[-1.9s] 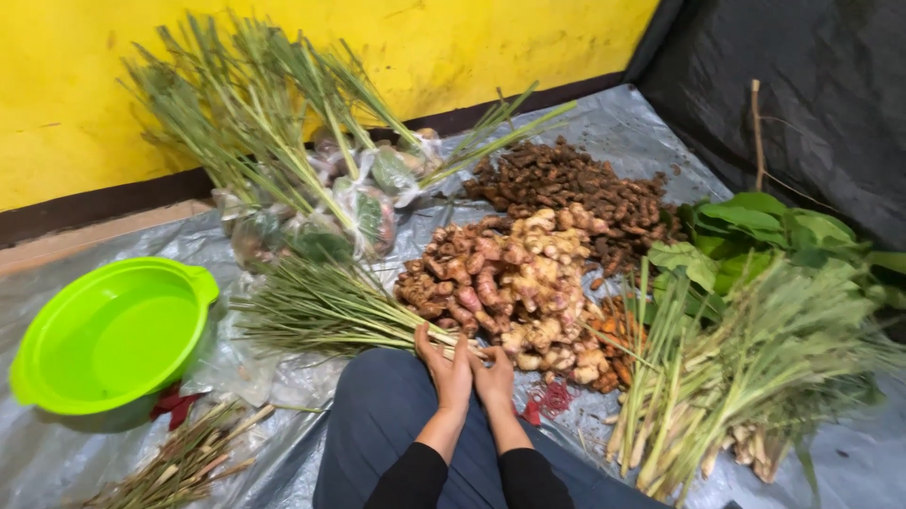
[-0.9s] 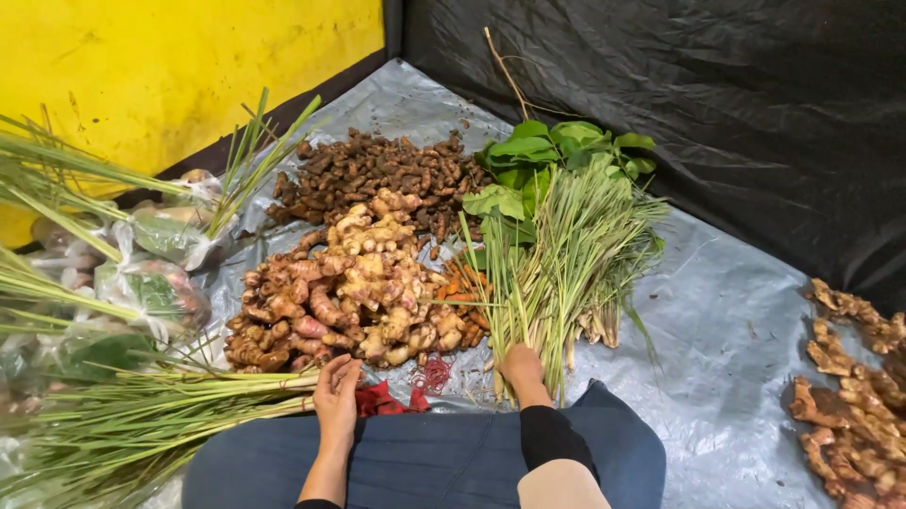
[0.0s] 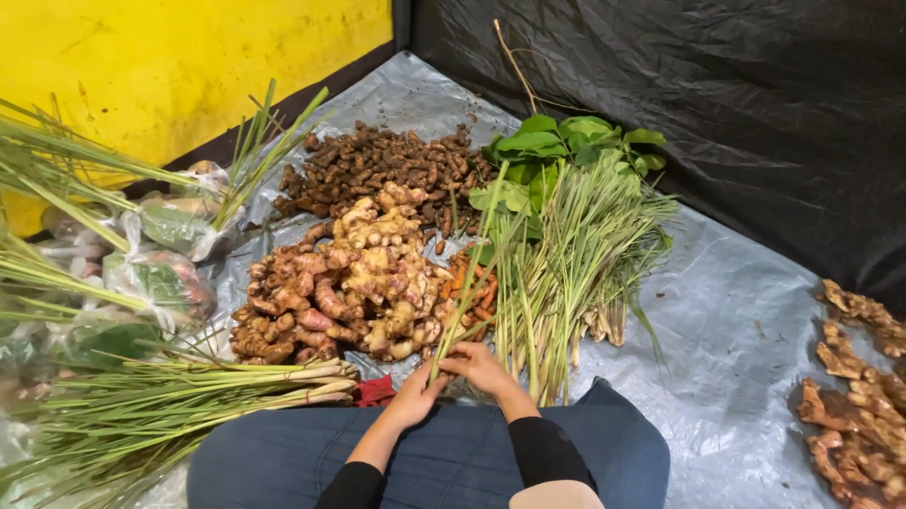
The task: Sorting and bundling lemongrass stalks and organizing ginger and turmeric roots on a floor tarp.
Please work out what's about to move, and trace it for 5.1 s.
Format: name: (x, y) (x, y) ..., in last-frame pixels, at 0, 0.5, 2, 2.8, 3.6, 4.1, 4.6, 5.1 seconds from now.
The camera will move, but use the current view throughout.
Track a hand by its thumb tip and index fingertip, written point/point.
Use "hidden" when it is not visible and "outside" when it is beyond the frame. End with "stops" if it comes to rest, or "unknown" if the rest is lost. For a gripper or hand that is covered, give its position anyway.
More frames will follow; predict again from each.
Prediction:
small bunch of lemongrass stalks: (469, 276) (411, 267) (427, 286) (409, 278) (403, 277) (375, 278) (288, 290) (292, 338)
left hand: (443, 380)/(450, 357) (417, 356)/(428, 346) (418, 362)/(426, 353) (407, 356)/(412, 342) (392, 350)/(403, 342) (410, 367)/(404, 348) (368, 354)/(391, 349) (356, 342)/(378, 343)
right hand: (443, 364)/(442, 362) (532, 353)/(537, 344) (436, 335)/(438, 326) (476, 336)/(473, 324) (404, 375)/(405, 353) (404, 376)/(393, 362) (388, 386)/(381, 363) (419, 366)/(410, 351)

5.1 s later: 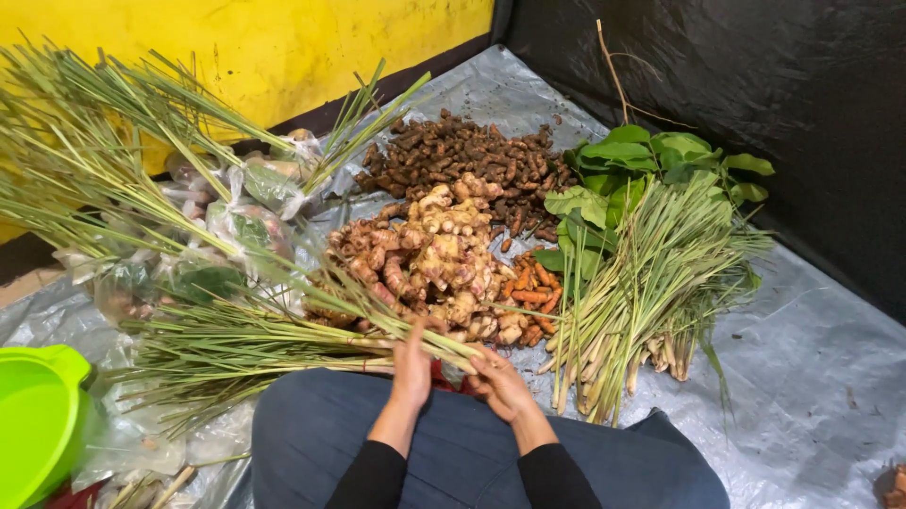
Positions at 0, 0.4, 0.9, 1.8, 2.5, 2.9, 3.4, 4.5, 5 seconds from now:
small bunch of lemongrass stalks: (361, 311) (346, 344) (346, 355) (349, 348) (349, 349) (349, 350) (346, 351) (354, 351) (347, 344)
red rubber band: hidden hidden hidden (494, 365) (492, 352) (498, 350) (496, 346) (470, 355) (460, 341)
left hand: (421, 325)/(441, 329) (336, 322)/(357, 329) (393, 321)/(318, 302) (454, 360)/(447, 349) (446, 366)/(443, 352) (445, 365)/(442, 351) (444, 365)/(442, 353) (452, 366)/(451, 353) (444, 327)/(433, 316)
right hand: (474, 359)/(466, 343) (477, 358)/(474, 343) (471, 364)/(470, 349) (487, 387)/(494, 384) (497, 358)/(500, 349) (508, 340)/(515, 335) (514, 337)/(520, 329) (462, 366)/(484, 332) (457, 376)/(456, 385)

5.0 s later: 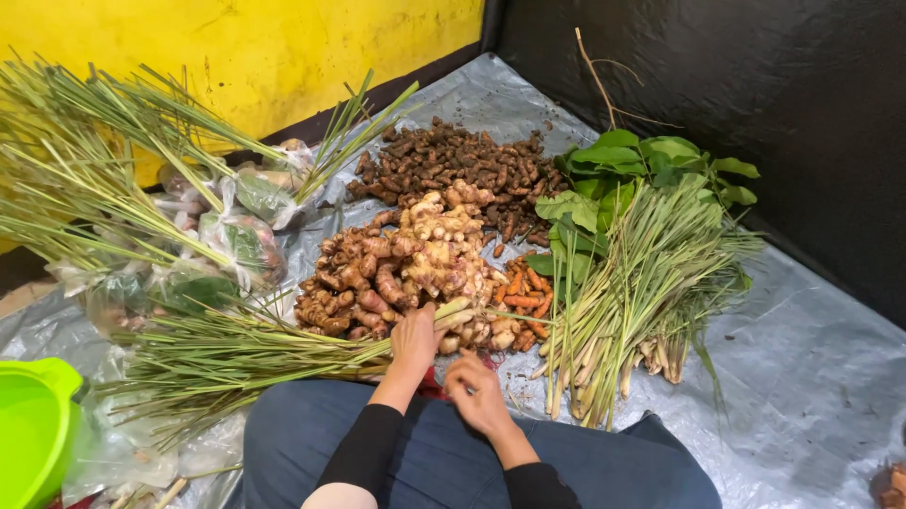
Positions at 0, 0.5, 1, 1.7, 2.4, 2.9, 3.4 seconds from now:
small bunch of lemongrass stalks: (340, 351) (347, 355) (357, 357) (351, 350) (397, 310) (366, 310) (346, 312)
red rubber band: (453, 346) (457, 336) (471, 340) (462, 362) (471, 339) (462, 346) (438, 345)
left hand: (437, 332)/(426, 321) (436, 325)/(426, 313) (464, 352)/(450, 323) (459, 374)/(460, 348) (462, 353)/(458, 342) (453, 342)/(454, 351) (373, 318)/(366, 327)
right hand: (450, 381)/(449, 391) (498, 359)/(488, 329) (523, 342)/(498, 330) (480, 355)/(475, 348) (504, 342)/(498, 337) (485, 360)/(481, 342) (470, 361)/(468, 343)

